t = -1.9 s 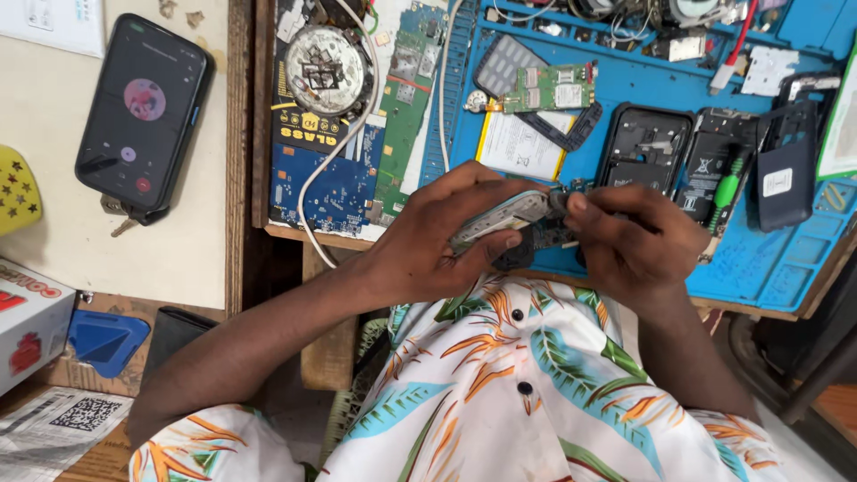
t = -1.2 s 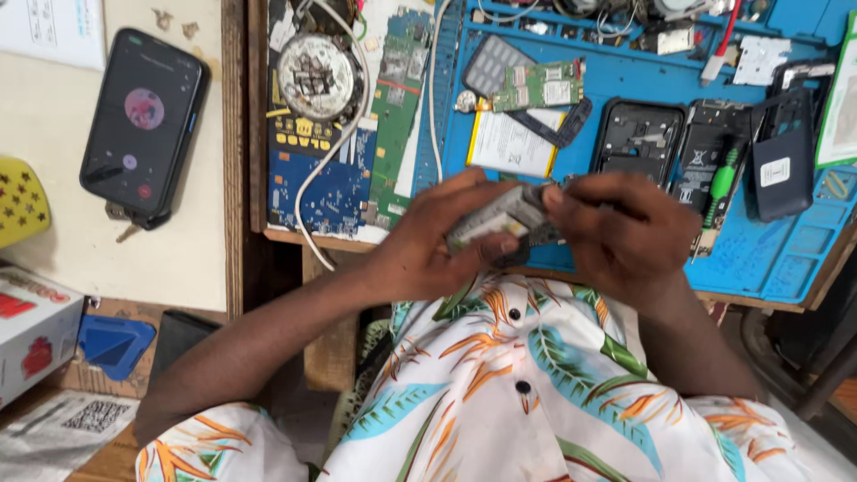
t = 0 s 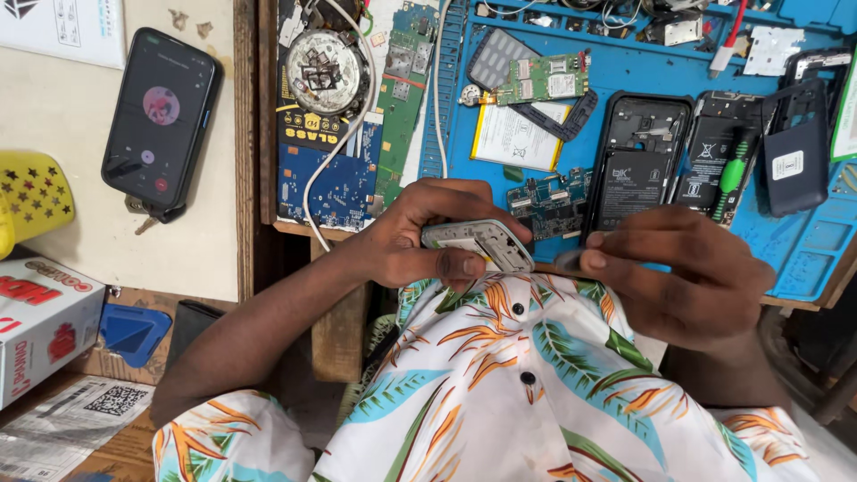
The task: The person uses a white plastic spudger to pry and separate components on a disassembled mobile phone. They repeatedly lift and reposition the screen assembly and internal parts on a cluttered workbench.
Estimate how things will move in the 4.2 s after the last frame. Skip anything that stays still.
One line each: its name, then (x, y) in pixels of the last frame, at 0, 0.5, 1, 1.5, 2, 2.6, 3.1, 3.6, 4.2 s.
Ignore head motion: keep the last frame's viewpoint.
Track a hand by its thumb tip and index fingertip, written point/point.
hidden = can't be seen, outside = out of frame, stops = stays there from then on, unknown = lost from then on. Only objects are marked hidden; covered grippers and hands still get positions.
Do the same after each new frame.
gray and turquoise keypad phone: (479, 245) (479, 253) (482, 240) (490, 242) (488, 215) stops
white and gray toothbrush-like tool: (629, 261) (653, 214) (676, 202) (676, 197) (576, 242) (560, 213) (557, 215) (550, 210) (548, 214)
left hand: (481, 272)/(519, 239) (484, 275)/(519, 243) (490, 261)/(524, 216) (495, 264)/(523, 221) (500, 240)/(518, 193) (491, 231)/(515, 192) (483, 232)/(516, 199) (498, 234)/(510, 200) (502, 238)/(507, 197)
right hand: (595, 261)/(599, 250) (560, 263)/(558, 256) (575, 259)/(562, 246) (585, 251)/(566, 241) (592, 240)/(602, 210) (575, 222)/(573, 214) (574, 224)/(571, 221) (571, 217)/(566, 220) (564, 214)/(562, 217)

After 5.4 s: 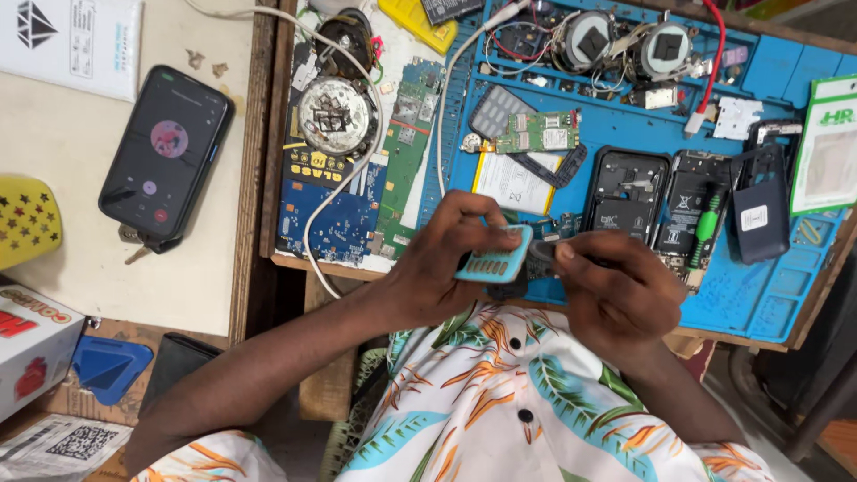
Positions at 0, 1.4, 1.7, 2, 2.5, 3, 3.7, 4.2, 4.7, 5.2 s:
gray and turquoise keypad phone: (493, 260) (508, 277) (499, 263) (501, 243) (498, 242) (495, 244) (507, 263) (503, 253) (496, 242) (504, 254)
white and gray toothbrush-like tool: (549, 252) (548, 253) (591, 261) (607, 285) (565, 269) (526, 252) (548, 253) stops
left hand: (499, 279)/(509, 237) (522, 306)/(527, 262) (514, 290)/(510, 238) (493, 271)/(496, 211) (486, 235)/(498, 201) (496, 244)/(507, 212) (504, 266)/(520, 224) (508, 265)/(506, 229) (504, 255)/(495, 230) (513, 258)/(510, 228)
right hand: (569, 261)/(564, 258) (585, 266)/(562, 263) (577, 265)/(592, 235) (552, 278)/(568, 256) (576, 275)/(558, 241) (536, 259)/(529, 250) (549, 266)/(565, 251) (541, 258)/(553, 245) (541, 271)/(555, 262) (541, 256)/(552, 242)

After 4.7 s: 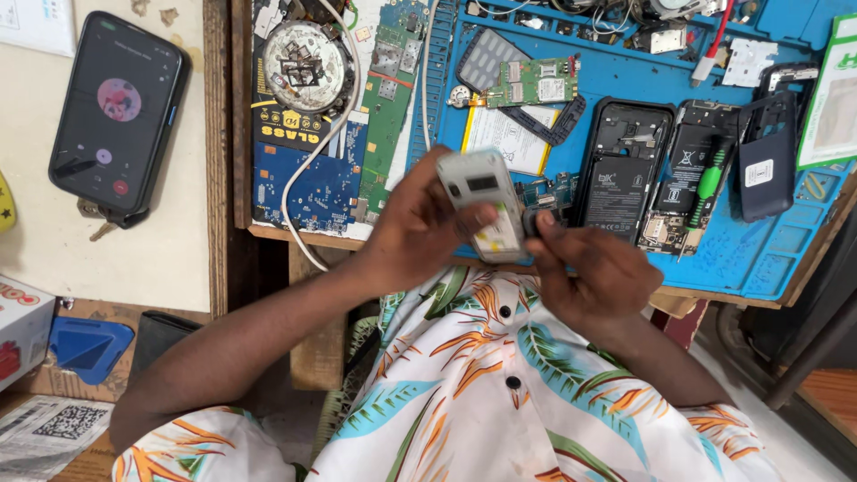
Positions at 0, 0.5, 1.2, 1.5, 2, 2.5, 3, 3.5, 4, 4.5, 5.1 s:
gray and turquoise keypad phone: (483, 205) (492, 217) (468, 181) (462, 172) (496, 245) (486, 224) (482, 238) (472, 230) (469, 229) (475, 220) (469, 211)
white and gray toothbrush-like tool: (536, 225) (532, 219) (512, 218) (547, 234) (572, 227) (552, 224) (571, 245) (549, 272) (537, 272) (548, 235) (547, 228)
left hand: (492, 218)/(482, 191) (501, 221)/(498, 190) (465, 166)/(469, 135) (467, 168)/(459, 135) (493, 257)/(504, 214) (488, 227)/(485, 200) (482, 241)/(485, 212) (469, 231)/(469, 203) (472, 234)/(468, 208) (480, 223)/(473, 203) (480, 219)/(469, 194)
right hand: (531, 235)/(546, 225) (531, 219)/(543, 203) (508, 228)/(512, 209) (534, 241)/(557, 232) (573, 240)/(586, 216) (551, 235)/(564, 232) (584, 252)/(585, 221) (567, 276)/(567, 270) (572, 275)/(554, 258) (578, 259)/(556, 246) (577, 237)/(561, 229)

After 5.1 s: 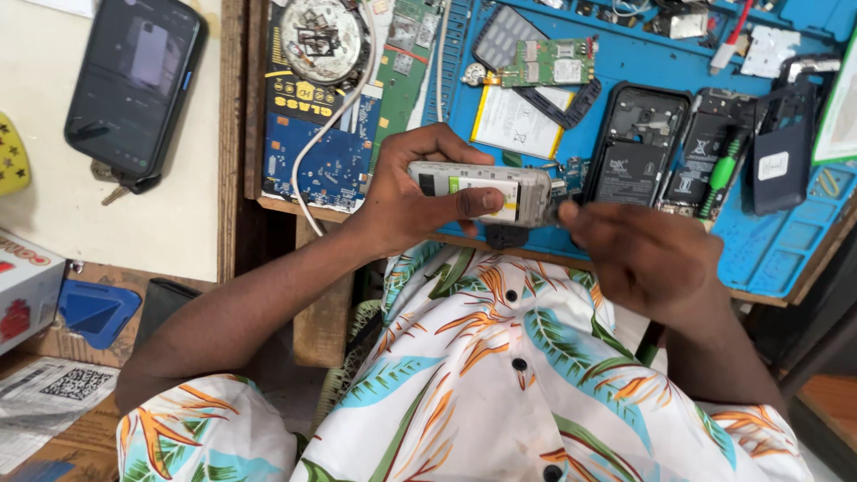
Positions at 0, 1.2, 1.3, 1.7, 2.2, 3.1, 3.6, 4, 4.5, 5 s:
gray and turquoise keypad phone: (479, 193) (537, 200) (538, 201) (551, 196) (564, 195) (534, 252) (442, 273) (427, 240) (476, 192) (472, 185)
white and gray toothbrush-like tool: (557, 213) (567, 250) (565, 249) (563, 245) (566, 246) (616, 298) (532, 295) (555, 281) (569, 197) (519, 190)
left hand: (490, 201)/(480, 176) (511, 215)/(501, 200) (510, 214)/(499, 200) (513, 215)/(501, 196) (511, 216)/(504, 202) (478, 242)/(497, 221) (469, 246)/(483, 254) (467, 231)/(493, 170) (507, 211)/(514, 183) (506, 200)/(512, 175)
right hand: (587, 224)/(572, 214) (569, 208)/(572, 176) (567, 209)/(572, 176) (569, 205)/(577, 174) (570, 208)/(576, 176) (630, 277)/(609, 231) (537, 317)/(537, 267) (550, 293)/(557, 251) (556, 212)/(574, 191) (520, 193)/(522, 182)

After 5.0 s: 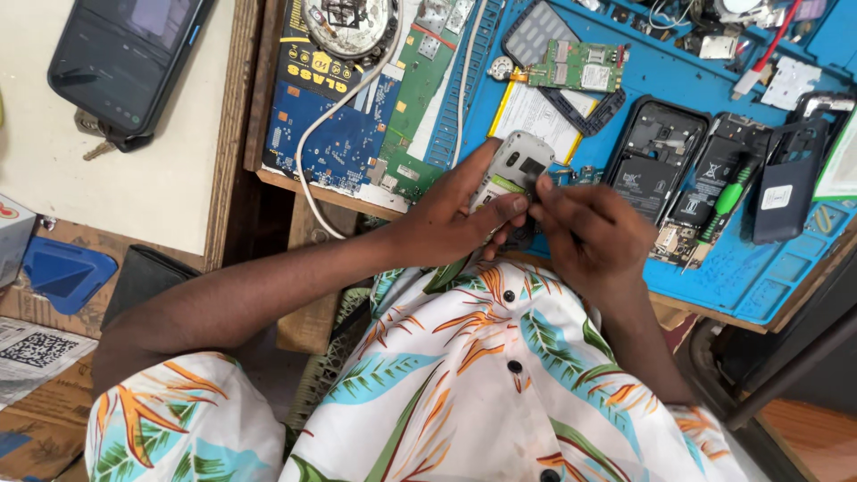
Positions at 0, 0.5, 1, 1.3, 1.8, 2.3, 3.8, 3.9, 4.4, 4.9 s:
gray and turquoise keypad phone: (509, 181) (519, 197) (534, 211) (540, 215) (538, 232) (527, 213) (596, 290) stops
white and gray toothbrush-like tool: (538, 190) (549, 201) (564, 201) (572, 223) (554, 187) (570, 193) outside outside (787, 289) (761, 282)
clear plastic spray bottle: hidden hidden hidden hidden hidden hidden hidden (712, 193) (667, 416) (631, 395)
left hand: (523, 200)/(530, 174) (532, 221)/(537, 201) (533, 234)/(541, 214) (531, 238)/(530, 225) (527, 259)/(534, 224) (527, 236)/(526, 218) unknown
right hand: (538, 194)/(543, 183) (551, 203)/(555, 190) (568, 210)/(580, 198) (569, 228)/(583, 220) (565, 205)/(574, 187) (571, 207)/(585, 198) outside outside (761, 302)/(835, 301) (740, 288)/(792, 293)

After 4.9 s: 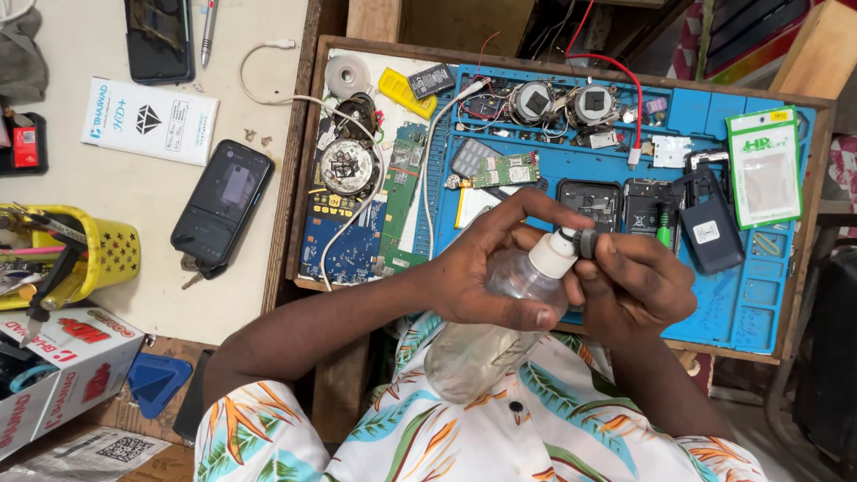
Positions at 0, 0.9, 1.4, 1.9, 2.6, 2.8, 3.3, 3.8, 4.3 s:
gray and turquoise keypad phone: (472, 265) (472, 265) (472, 265) (472, 265) (449, 229) (441, 232) (435, 228) stops
white and gray toothbrush-like tool: (587, 248) (636, 273) (632, 276) (634, 289) (558, 247) (548, 241) (553, 241) (557, 240) (547, 214)
clear plastic spray bottle: (498, 319) outside outside hidden hidden hidden hidden hidden hidden
left hand: (548, 322)/(575, 229) outside outside outside (448, 285)/(474, 194) (446, 283)/(472, 177) (442, 285)/(469, 169) (441, 284)/(470, 171) (440, 282)/(466, 162)
right hand: (586, 259)/(597, 245) (660, 223)/(641, 196) (655, 240)/(637, 211) (658, 241)/(664, 211) (529, 245)/(506, 215) (514, 238)/(486, 210) (518, 252)/(483, 224) (511, 244)/(481, 221) (515, 236)/(485, 215)

